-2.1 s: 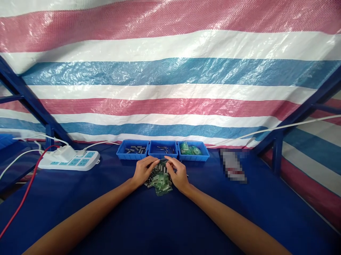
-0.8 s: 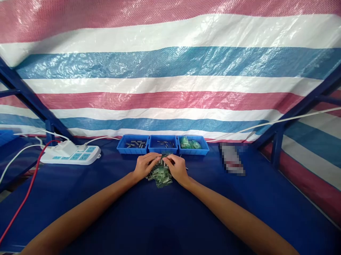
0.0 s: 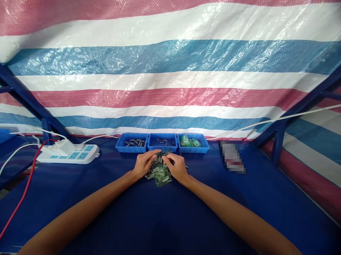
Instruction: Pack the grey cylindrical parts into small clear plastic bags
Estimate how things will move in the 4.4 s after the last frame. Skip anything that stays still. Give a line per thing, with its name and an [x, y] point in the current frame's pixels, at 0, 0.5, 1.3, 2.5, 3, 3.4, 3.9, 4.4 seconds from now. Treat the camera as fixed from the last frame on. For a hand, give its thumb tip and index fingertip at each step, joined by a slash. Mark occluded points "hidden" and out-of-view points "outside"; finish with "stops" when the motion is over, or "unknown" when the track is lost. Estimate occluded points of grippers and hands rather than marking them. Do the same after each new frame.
small clear plastic bag: [161, 154] [160, 156] [161, 155] [161, 155] [161, 157] [160, 157] [154, 157] [155, 157]
left hand: [156, 156]/[159, 151] [158, 159]/[159, 153] [157, 156]/[160, 153] [156, 157]/[160, 154] [157, 158]/[158, 155] [157, 156]/[157, 158] [152, 154]/[153, 162] [153, 154]/[154, 162]
right hand: [164, 157]/[166, 165] [164, 159]/[160, 157] [164, 158]/[162, 162] [166, 158]/[162, 154] [163, 159]/[161, 160] [166, 158]/[163, 162] [174, 149]/[171, 154] [183, 163]/[186, 163]

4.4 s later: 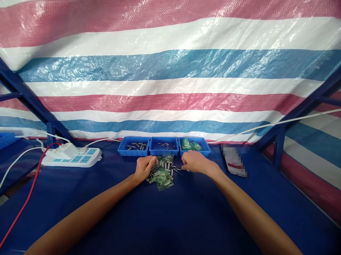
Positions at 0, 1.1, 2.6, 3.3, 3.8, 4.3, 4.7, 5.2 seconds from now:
grey cylindrical part: [181, 169] [168, 158] stops
left hand: [155, 158]/[155, 165] [158, 159]/[160, 157] [160, 160]/[160, 160] stops
right hand: [184, 167]/[187, 166] [168, 157]/[169, 159] [168, 160]/[166, 154] stops

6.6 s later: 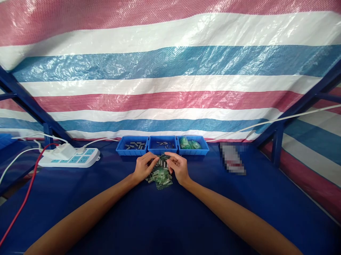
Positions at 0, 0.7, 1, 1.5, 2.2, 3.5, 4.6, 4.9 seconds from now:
right hand: [168, 159]/[165, 154] [168, 160]/[165, 153] [167, 160]/[164, 154] [168, 159]/[165, 155] [167, 158]/[167, 159] [167, 158]/[166, 158] [165, 159]/[166, 167] [166, 159]/[166, 167]

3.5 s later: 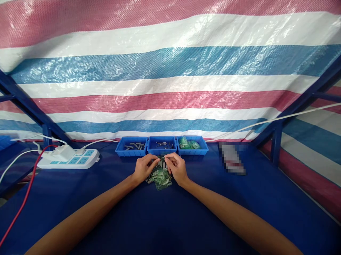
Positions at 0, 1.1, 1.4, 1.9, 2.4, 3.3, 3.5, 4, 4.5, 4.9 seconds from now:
right hand: [166, 158]/[165, 159] [164, 159]/[165, 167] [165, 160]/[165, 168] [165, 160]/[163, 163] [162, 166]/[164, 171] stops

